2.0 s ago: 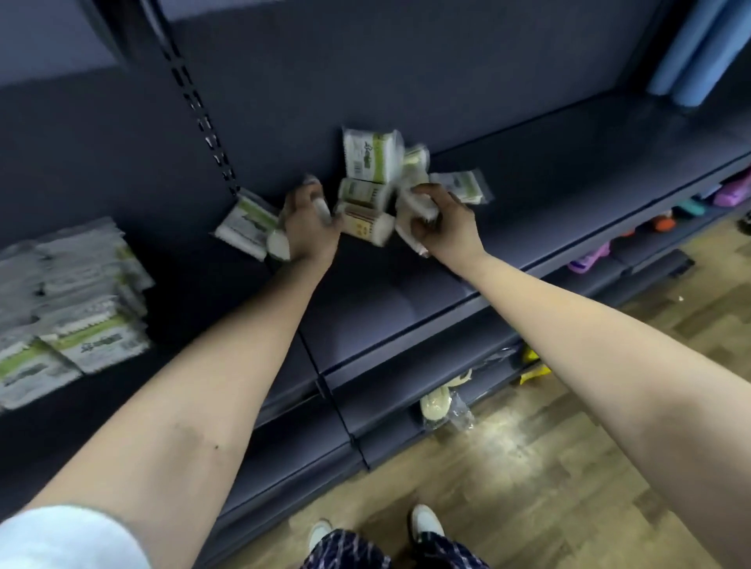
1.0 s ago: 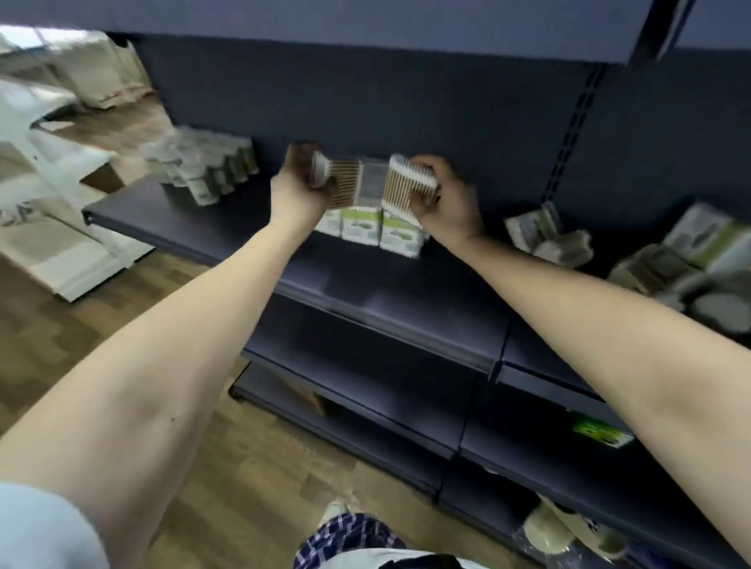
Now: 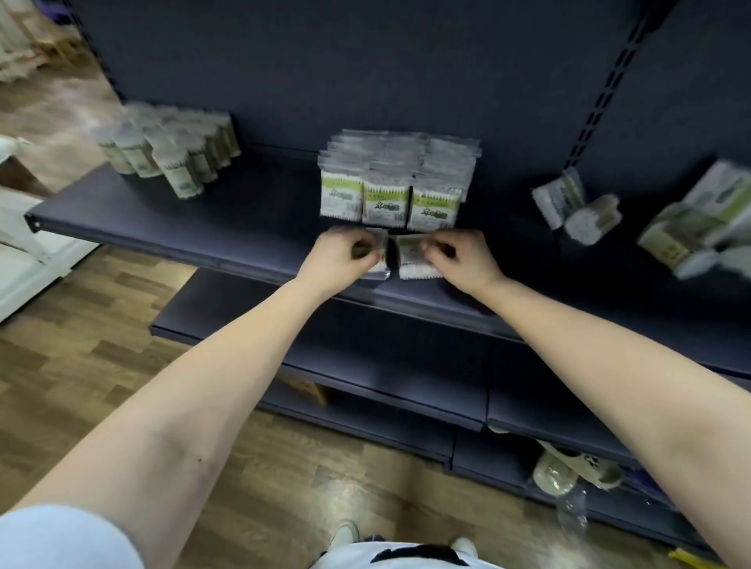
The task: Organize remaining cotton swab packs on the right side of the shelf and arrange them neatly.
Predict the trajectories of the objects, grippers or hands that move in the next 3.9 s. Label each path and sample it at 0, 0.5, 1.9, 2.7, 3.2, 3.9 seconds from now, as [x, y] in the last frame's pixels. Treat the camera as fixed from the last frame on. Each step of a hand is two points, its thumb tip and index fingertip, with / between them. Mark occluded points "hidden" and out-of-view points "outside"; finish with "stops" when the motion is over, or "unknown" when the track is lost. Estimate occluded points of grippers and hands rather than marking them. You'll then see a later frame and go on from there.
green-and-white cotton swab bag: [371, 253] [359, 244] [365, 251] [376, 238] [377, 226] [375, 212]
green-and-white cotton swab bag: [418, 256] [438, 264] [427, 216] stops
left hand: [378, 251]/[376, 246] [430, 257]/[420, 223] [379, 255]/[348, 225] [369, 239]/[373, 193] [375, 229]/[365, 181] [362, 223]/[349, 193]
right hand: [424, 246]/[422, 254] [454, 276]/[452, 274] [435, 231]/[457, 220] [410, 236]/[415, 209] [387, 236]/[399, 224] [431, 252]/[441, 228]

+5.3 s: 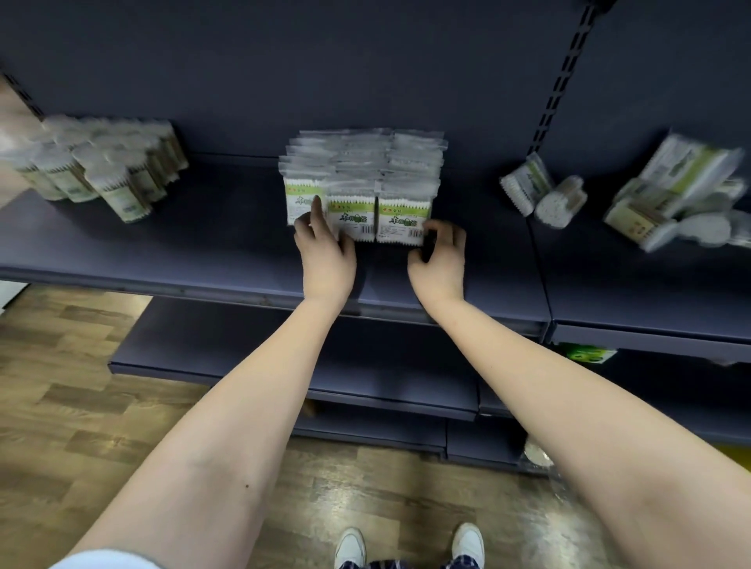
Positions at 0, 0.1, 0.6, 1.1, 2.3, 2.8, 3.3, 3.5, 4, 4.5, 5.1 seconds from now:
green-and-white cotton swab bag: [527, 184] [527, 184] [527, 184] [530, 178] [529, 162] [516, 189] [536, 208] [533, 207] [545, 208] [438, 139] [284, 196]
green-and-white cotton swab bag: [690, 169] [690, 169] [690, 169] [690, 169] [668, 151] [628, 179] [622, 183] [612, 185] [631, 146] [513, 153] [355, 180]
left hand: [341, 234]/[314, 202] [356, 230]/[342, 193] [504, 215]/[501, 175] [535, 189]/[493, 175] [522, 176]/[504, 174] [508, 213]/[503, 196] [536, 229]/[522, 215] [531, 229]/[523, 216] [545, 230]/[531, 200] [443, 135]/[415, 129] [275, 204]/[265, 193]
right hand: [420, 254]/[423, 227] [438, 248]/[444, 220] [594, 226]/[608, 197] [717, 213]/[745, 187] [702, 145]/[691, 152] [617, 185]/[617, 159] [629, 194]/[630, 151] [623, 184]/[612, 156] [648, 130]/[652, 120] [537, 139]/[532, 127] [371, 170]/[371, 149]

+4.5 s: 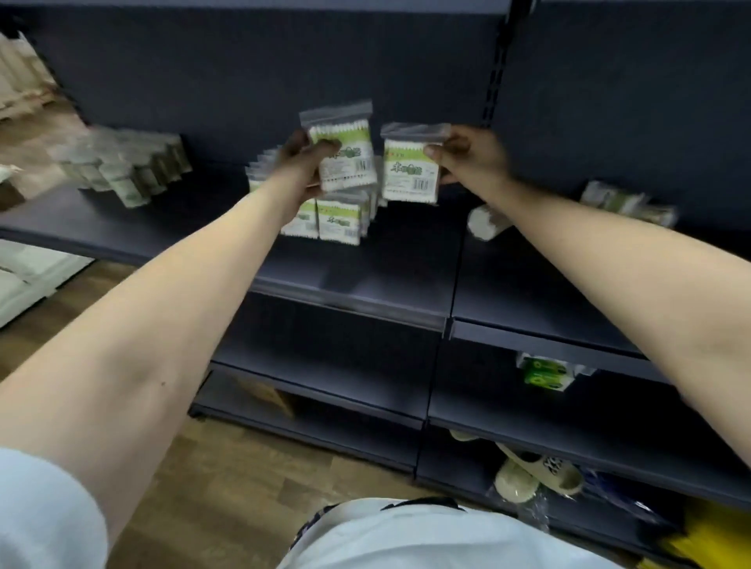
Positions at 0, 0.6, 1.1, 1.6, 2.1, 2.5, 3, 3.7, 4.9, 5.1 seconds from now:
green-and-white cotton swab bag: [341, 148] [235, 192] [253, 207] [258, 206] [263, 206] [262, 212] [262, 212] [262, 212] hidden hidden
green-and-white cotton swab bag: [412, 164] [289, 181] [289, 218] stops
green-and-white cotton swab bag: [693, 263] [693, 263] [693, 263] [693, 263] [693, 263] [693, 263] [693, 263] [693, 263] [666, 262] [688, 258]
left hand: [342, 144]/[328, 139] [227, 197]/[224, 189] [245, 203]/[237, 193] [239, 211]/[243, 205] [249, 213]/[251, 207] [246, 210]/[230, 198] [331, 226]/[321, 195] [543, 263]/[539, 233] [608, 216]/[605, 204] [614, 182]/[595, 169]
right hand: [428, 152]/[432, 144] [300, 173]/[306, 157] [302, 210]/[306, 200] [293, 232]/[316, 226] [305, 233]/[321, 225] [311, 239]/[328, 222] [373, 233]/[387, 217] [621, 277]/[649, 259] [686, 270]/[733, 251] [712, 270]/[749, 252]

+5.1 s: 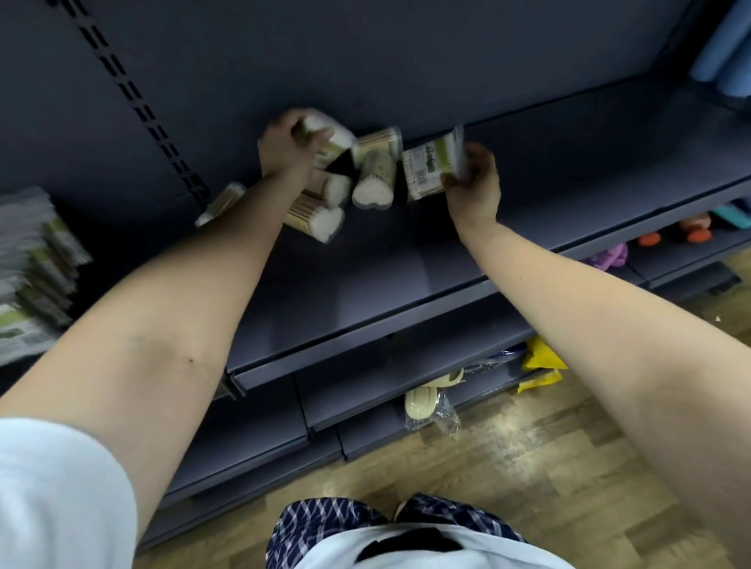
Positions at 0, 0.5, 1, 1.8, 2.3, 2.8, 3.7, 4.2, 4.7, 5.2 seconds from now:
green-and-white cotton swab bag: [327, 137] [253, 139] outside outside outside outside outside outside outside outside
green-and-white cotton swab bag: [435, 164] [353, 132] [103, 221] [0, 335] [15, 338] [12, 338] outside outside outside outside
left hand: [327, 125]/[307, 115] [241, 123]/[237, 116] outside outside outside outside outside outside outside outside
right hand: [445, 180]/[462, 151] [378, 157]/[386, 115] [113, 210]/[92, 171] [21, 328]/outside [14, 347]/[42, 296] outside/[49, 285] outside/[2, 285] outside/[47, 284] outside/[52, 283] outside/[44, 294]

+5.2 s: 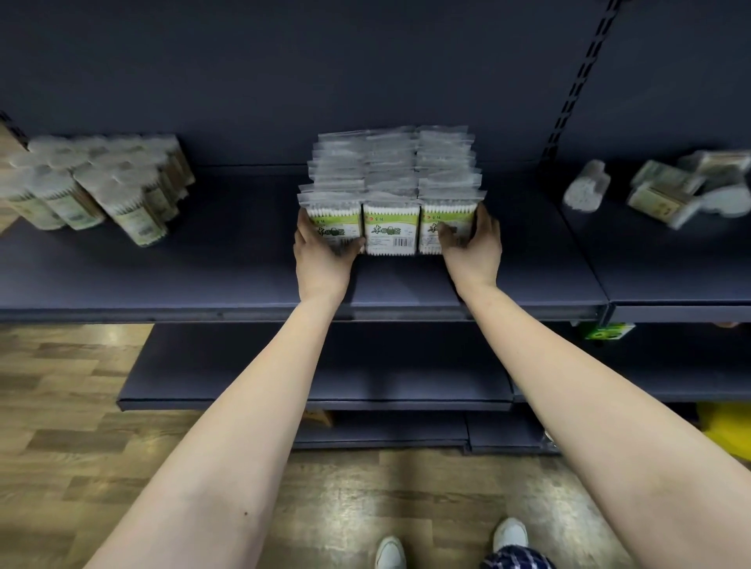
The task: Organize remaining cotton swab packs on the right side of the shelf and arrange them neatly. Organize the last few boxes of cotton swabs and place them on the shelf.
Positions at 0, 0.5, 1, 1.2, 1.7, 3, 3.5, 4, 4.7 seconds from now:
heart-shaped cotton swab box: [726, 197] [726, 197] [726, 197] [726, 197] [726, 197] [735, 199] [741, 195] [735, 209] [706, 203]
left hand: [363, 237]/[299, 209] [365, 233]/[284, 211] [442, 229]/[396, 177] [523, 214]/[481, 161] [664, 213]/[635, 175] [670, 179]/[638, 179] [684, 215]/[647, 183] [687, 224]/[656, 185] [676, 222]/[643, 175]
right hand: [443, 223]/[480, 201] [464, 225]/[503, 202] [489, 215]/[520, 180] [561, 212]/[592, 179] [736, 210]/outside [725, 218]/[729, 180] [743, 197]/[729, 184] outside/[737, 185] [696, 222]/[722, 170]

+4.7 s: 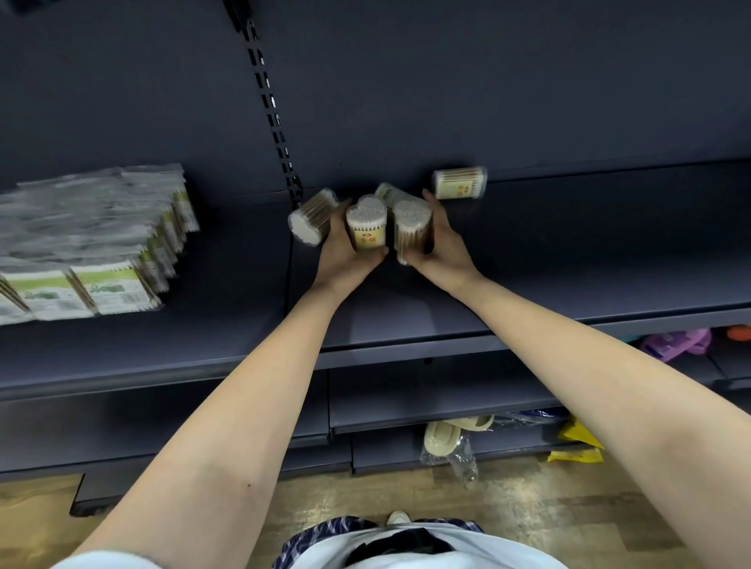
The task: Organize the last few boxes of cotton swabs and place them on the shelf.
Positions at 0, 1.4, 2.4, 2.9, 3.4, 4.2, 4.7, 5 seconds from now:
heart-shaped cotton swab box: [367, 223] outside outside outside outside outside stops
heart-shaped cotton swab box: [412, 229] outside outside outside outside outside outside outside
left hand: [387, 251]/[355, 203] outside outside outside outside outside outside outside
right hand: [400, 251]/[426, 194] outside/[17, 190] outside outside outside outside outside outside

